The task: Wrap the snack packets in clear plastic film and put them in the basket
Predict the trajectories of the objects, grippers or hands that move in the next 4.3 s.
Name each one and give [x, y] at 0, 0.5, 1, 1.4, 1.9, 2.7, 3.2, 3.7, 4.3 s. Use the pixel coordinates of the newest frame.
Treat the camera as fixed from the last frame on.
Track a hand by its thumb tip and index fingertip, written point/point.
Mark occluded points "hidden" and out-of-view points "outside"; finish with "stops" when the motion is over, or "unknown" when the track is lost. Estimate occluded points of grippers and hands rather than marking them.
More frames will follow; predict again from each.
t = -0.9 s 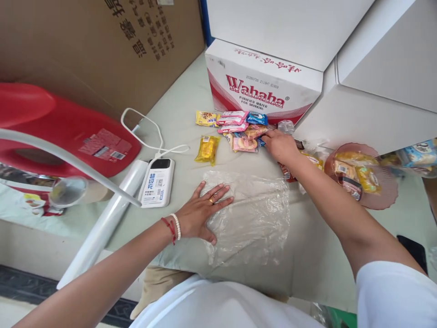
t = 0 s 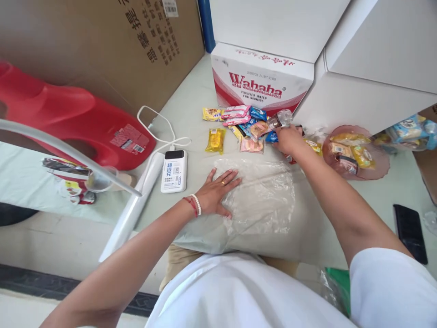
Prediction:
clear plastic film sheet: [258, 196] [246, 215] [234, 221] [238, 202] [245, 191] [240, 182] [235, 183] [236, 200] [264, 200]
blue snack packet: [272, 138] [248, 189] [245, 193] [248, 192] [248, 192] [250, 193] [249, 196] [240, 194] [254, 196]
left hand: [233, 216]/[241, 179] [229, 217]/[239, 178] [212, 216]/[225, 196] [211, 231]/[217, 223] [216, 180]/[214, 186] [241, 193]/[248, 186] [241, 193]/[246, 192] [210, 177]/[205, 170] [251, 191]/[252, 200]
right hand: [275, 142]/[277, 134] [250, 197]/[244, 180] [244, 207]/[242, 182] [274, 236]/[267, 231] [278, 181]/[277, 179] [252, 171]/[248, 166] [250, 183]/[247, 183] [245, 203]/[237, 197] [251, 213]/[243, 209]

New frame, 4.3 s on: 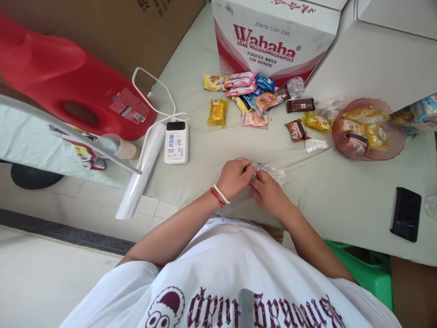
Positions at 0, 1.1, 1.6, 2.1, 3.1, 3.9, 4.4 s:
clear plastic film sheet: [263, 171] [276, 167] [394, 113] [351, 125] [354, 129] stops
blue snack packet: [255, 169] [274, 167] [393, 113] [350, 126] [354, 129] stops
clear plastic film sheet: [315, 146] [315, 146] [315, 146] [315, 146] [275, 178] [262, 179] [267, 178]
left hand: [252, 165]/[252, 174] [264, 195]/[275, 161] [216, 196]/[219, 187] [209, 198]/[208, 192] [270, 179]/[270, 182] [259, 173]/[254, 179] [263, 178]/[255, 170]
right hand: [250, 186]/[243, 182] [269, 174]/[270, 167] [402, 118]/[402, 108] [355, 114]/[348, 112] [286, 173]/[283, 175] [267, 180]/[268, 183] [278, 178]/[280, 183]

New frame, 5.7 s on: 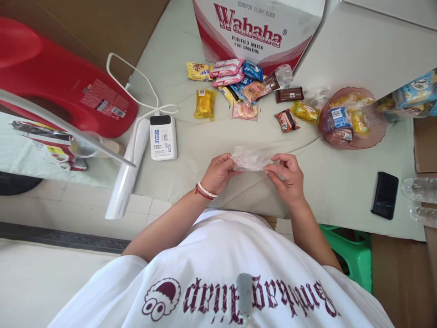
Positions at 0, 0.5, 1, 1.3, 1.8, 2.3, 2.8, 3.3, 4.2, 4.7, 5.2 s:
clear plastic film sheet: [253, 160] [264, 161] [264, 170] [261, 168] [259, 165] [255, 163] [268, 164] [260, 167] [261, 171] [250, 158] [250, 151]
left hand: [239, 164]/[232, 165] [261, 163]/[253, 150] [252, 164]/[250, 161] [257, 176]/[254, 162] [240, 158]/[235, 159] [232, 158]/[232, 169] [256, 177]/[258, 170] [241, 163]/[236, 167] [244, 152]/[237, 150] [219, 152]/[219, 145] [218, 131]/[208, 117]
right hand: [267, 171]/[262, 170] [260, 188]/[250, 186] [283, 181]/[282, 172] [269, 156]/[267, 157] [301, 159]/[294, 163] [265, 160]/[267, 162] [269, 165]/[268, 165] [278, 170]/[277, 173] [285, 165]/[287, 169] [274, 147]/[279, 150] [283, 148]/[284, 152]

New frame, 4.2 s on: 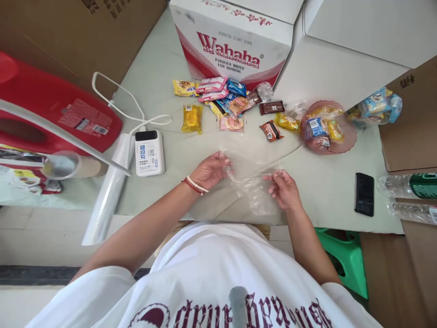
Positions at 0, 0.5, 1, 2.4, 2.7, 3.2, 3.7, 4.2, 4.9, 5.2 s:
clear plastic film sheet: [251, 180] [238, 169] [236, 159] [238, 174] [240, 175] [244, 174] [236, 174] [228, 172] [232, 167] [232, 163]
pale pink snack packet: [231, 123] [231, 123] [231, 123] [230, 128] [242, 113] [250, 119] [232, 167] [230, 168] [234, 166] [234, 166]
left hand: [232, 164]/[226, 162] [208, 165]/[208, 158] [206, 144]/[196, 132] [214, 193]/[219, 173] [214, 194]/[218, 173] [215, 195]/[217, 168] [210, 182]/[213, 158] [207, 186]/[213, 171] [206, 173]/[209, 175] [209, 165]/[208, 172]
right hand: [273, 174]/[275, 177] [261, 157]/[266, 159] [270, 157]/[272, 161] [234, 135]/[233, 122] [247, 117]/[243, 109] [256, 126]/[257, 115] [241, 173]/[235, 159] [233, 176]/[229, 162] [256, 180]/[253, 180] [250, 157]/[255, 163]

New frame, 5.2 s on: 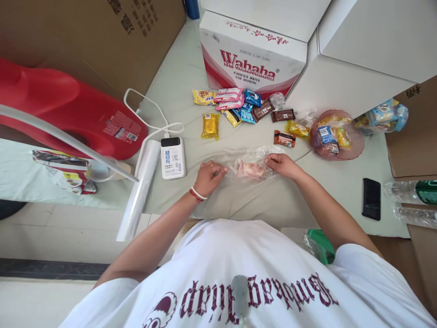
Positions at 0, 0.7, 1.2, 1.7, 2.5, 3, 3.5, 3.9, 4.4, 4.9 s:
clear plastic film sheet: [247, 167] [244, 164] [243, 164] [247, 164] [254, 167] [240, 167] [241, 170] [249, 171] [258, 174] [250, 172]
pale pink snack packet: [250, 169] [248, 167] [249, 170] [254, 175] [257, 175] [247, 175] [242, 171] [249, 171] [257, 175] [250, 172]
left hand: [227, 168]/[224, 174] [227, 163]/[229, 164] [229, 165]/[231, 167] [245, 179]/[252, 173] [249, 173]/[254, 171] [244, 177]/[247, 180] [233, 157]/[223, 149] [248, 170]/[248, 172] [249, 174]/[249, 174] [245, 168]/[246, 156]
right hand: [264, 162]/[268, 167] [253, 161]/[253, 161] [255, 163]/[255, 167] [253, 164]/[254, 170] [255, 151]/[255, 149] [251, 178]/[243, 171] [249, 181]/[238, 176] [251, 186]/[243, 180] [270, 177]/[270, 177] [255, 171]/[253, 172]

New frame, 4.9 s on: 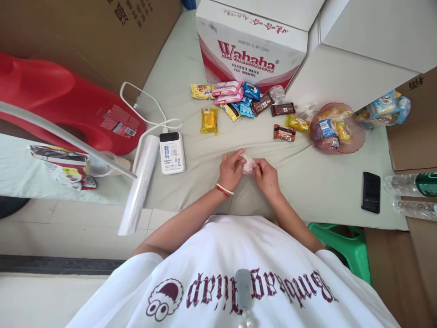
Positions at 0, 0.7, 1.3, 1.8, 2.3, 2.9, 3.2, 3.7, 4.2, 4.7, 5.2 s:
clear plastic film sheet: [249, 165] [258, 167] [341, 132] [340, 130] stops
pale pink snack packet: [249, 165] [258, 167] [341, 132] [340, 130] stops
clear plastic film sheet: [307, 112] [307, 112] [307, 112] [307, 112] [284, 134] [252, 167] [251, 171] [246, 163] [246, 169] [259, 173] [251, 169]
left hand: [244, 162]/[245, 151] [262, 189]/[269, 173] [222, 192]/[224, 182] [217, 193]/[220, 188] [215, 190]/[219, 190] [251, 167]/[252, 170] [247, 172]/[250, 173] [248, 174]/[248, 176] [234, 160]/[233, 164] [255, 179]/[255, 174] [241, 164]/[240, 169]
right hand: [255, 165]/[252, 167] [263, 172]/[256, 172] [348, 129]/[346, 127] [329, 106]/[332, 108] unknown

